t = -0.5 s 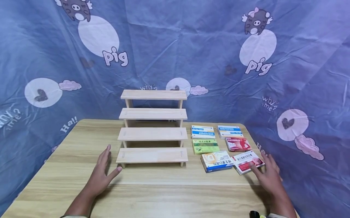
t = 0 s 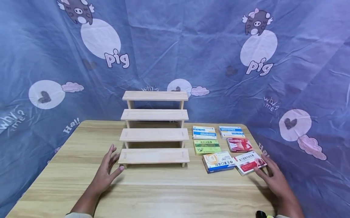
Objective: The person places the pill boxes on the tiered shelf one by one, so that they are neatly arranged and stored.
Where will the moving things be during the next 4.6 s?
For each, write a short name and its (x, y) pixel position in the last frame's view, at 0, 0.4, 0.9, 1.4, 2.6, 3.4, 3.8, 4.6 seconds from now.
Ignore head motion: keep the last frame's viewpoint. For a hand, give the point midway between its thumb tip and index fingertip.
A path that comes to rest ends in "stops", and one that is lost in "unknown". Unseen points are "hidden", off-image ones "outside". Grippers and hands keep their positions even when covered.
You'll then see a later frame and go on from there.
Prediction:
white pill box with red stripe: (249, 162) (249, 162) (249, 162) (250, 162) (250, 162) (250, 156) (245, 150) (233, 131)
left hand: (119, 156) (119, 155) (121, 150) (124, 148) stops
right hand: (264, 162) (266, 163) (262, 164) (262, 166) (265, 166) (265, 161) (261, 156) (247, 137)

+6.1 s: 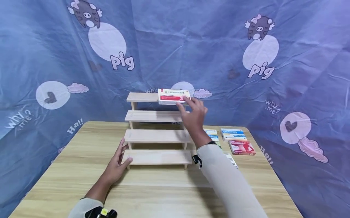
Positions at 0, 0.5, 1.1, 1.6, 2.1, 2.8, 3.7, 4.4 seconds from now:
white pill box with red stripe: (174, 97) (158, 92) (148, 94) stops
right hand: (182, 99) (167, 93) (156, 95) (157, 96) (160, 98) (178, 107) (204, 129) (222, 139)

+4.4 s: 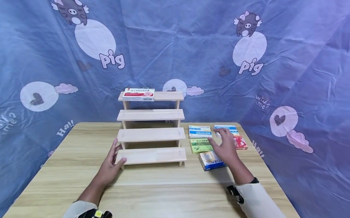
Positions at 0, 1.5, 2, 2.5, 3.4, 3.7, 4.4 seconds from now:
right hand: (215, 135) (243, 142) (245, 144) (245, 145) (242, 146) stops

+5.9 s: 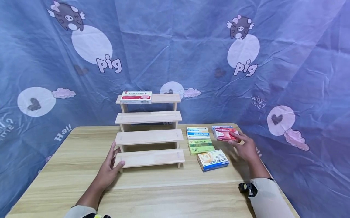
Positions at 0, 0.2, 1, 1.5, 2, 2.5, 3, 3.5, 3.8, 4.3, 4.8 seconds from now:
red pill box: (227, 134) (226, 132) (217, 124) (207, 110) (193, 102) (185, 100) (174, 97) (166, 97) stops
right hand: (236, 138) (235, 136) (226, 127) (215, 112) (199, 104) (190, 102) (180, 100) (172, 97) (173, 95) (181, 100) (191, 113)

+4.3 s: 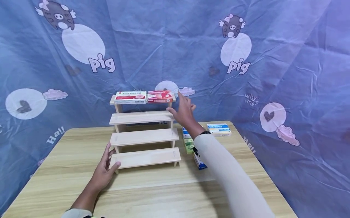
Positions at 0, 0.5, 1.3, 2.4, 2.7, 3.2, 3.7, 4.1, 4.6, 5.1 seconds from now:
right hand: (176, 99) (186, 111) (206, 124) (226, 129) stops

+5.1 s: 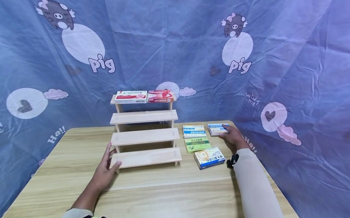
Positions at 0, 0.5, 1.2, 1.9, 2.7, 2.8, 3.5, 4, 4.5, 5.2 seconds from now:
blue and white pill box: (219, 129) (217, 126) (213, 124) (202, 120) (186, 117) (183, 117) (161, 119) (146, 120) (135, 119) (129, 117)
right hand: (227, 129) (225, 127) (222, 126) (212, 122) (194, 119) (192, 119) (168, 121) (151, 122) (139, 121) (133, 119)

